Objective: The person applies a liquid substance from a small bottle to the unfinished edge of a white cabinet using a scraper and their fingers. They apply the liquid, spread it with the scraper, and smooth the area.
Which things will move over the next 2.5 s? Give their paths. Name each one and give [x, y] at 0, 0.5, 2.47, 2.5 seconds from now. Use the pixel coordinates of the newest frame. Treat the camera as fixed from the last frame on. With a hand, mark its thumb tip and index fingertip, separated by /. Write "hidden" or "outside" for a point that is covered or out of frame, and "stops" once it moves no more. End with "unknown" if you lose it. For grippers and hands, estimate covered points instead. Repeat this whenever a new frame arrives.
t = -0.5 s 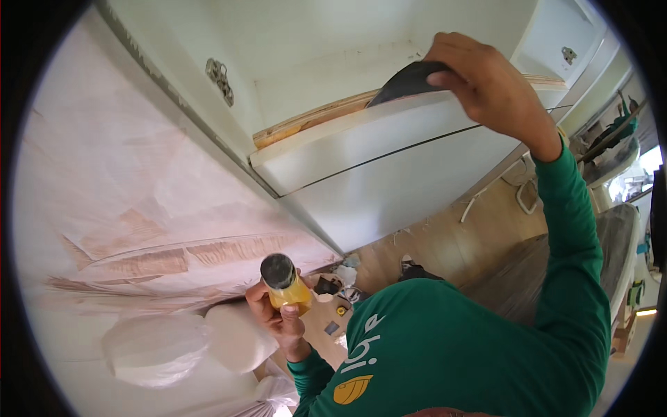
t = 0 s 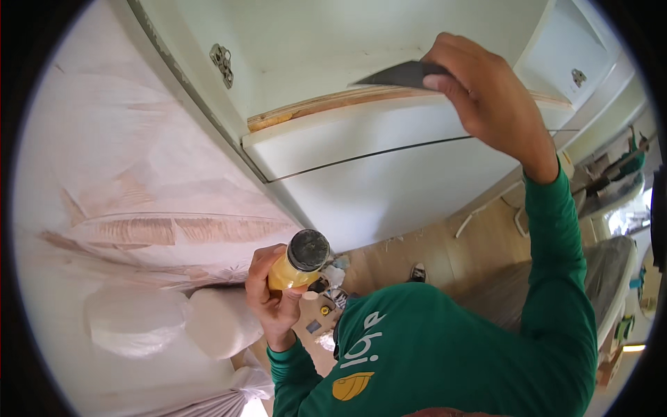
small bottle of yellow liquid with black cap: [296, 265] [314, 201] [373, 61] [373, 62]
flat dark scraper: [402, 75] [446, 72] [466, 110] [466, 110]
left hand: [303, 287]/[273, 249] [333, 228]/[277, 185] [338, 48]/[364, 31] [339, 48]/[364, 32]
right hand: [432, 81]/[432, 67] [472, 93]/[470, 82] [484, 127]/[482, 112] [484, 127]/[482, 112]

